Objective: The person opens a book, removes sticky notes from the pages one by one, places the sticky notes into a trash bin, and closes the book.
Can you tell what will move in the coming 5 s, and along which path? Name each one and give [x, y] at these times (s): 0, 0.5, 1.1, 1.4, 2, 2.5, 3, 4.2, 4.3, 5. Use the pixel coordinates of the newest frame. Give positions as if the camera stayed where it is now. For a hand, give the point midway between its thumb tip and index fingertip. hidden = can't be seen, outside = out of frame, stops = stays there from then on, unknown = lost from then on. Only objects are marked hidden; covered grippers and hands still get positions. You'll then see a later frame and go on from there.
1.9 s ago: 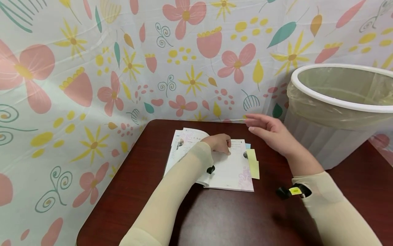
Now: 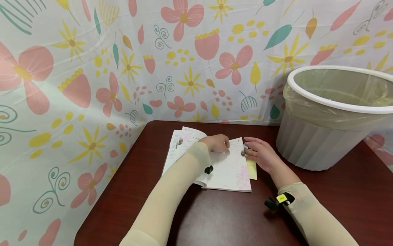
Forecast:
left hand: [235, 151] [235, 135] [224, 142] [218, 148] [204, 154] [196, 153] [187, 152] [179, 149] [182, 149] [196, 152]
right hand: [252, 140] [253, 139] [248, 139] [244, 138] [228, 141] [211, 156] [205, 168] [199, 174] [198, 175] [200, 169]

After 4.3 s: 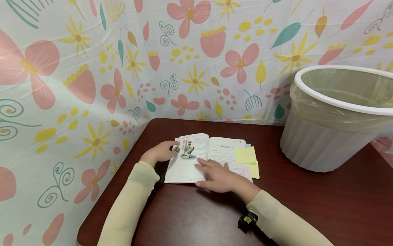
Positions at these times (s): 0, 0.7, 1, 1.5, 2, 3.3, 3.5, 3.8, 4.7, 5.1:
left hand: [185, 148] [200, 150] [206, 150] [210, 154] [216, 151] [245, 150] [244, 152] stops
right hand: [202, 174] [204, 168] [207, 165] [223, 162] [250, 151] [257, 149] stops

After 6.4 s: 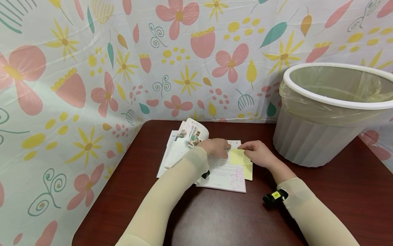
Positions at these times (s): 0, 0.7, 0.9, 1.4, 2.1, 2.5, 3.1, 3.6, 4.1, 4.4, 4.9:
yellow sticky note: [239, 157] [240, 157] [240, 157] [240, 159] [240, 160] [240, 161] [240, 161] [240, 162] [239, 160] [238, 157] [240, 147]
right hand: [248, 150] [249, 151] [249, 151] [248, 152] [247, 153] [247, 153] [246, 153] [245, 153] [244, 150] [242, 147] [246, 135]

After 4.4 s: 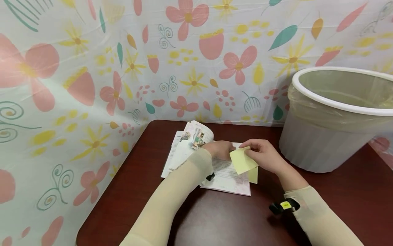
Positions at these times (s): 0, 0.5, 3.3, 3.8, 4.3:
yellow sticky note: [243, 160] [246, 150] hidden hidden hidden
right hand: [248, 150] [252, 138] unknown

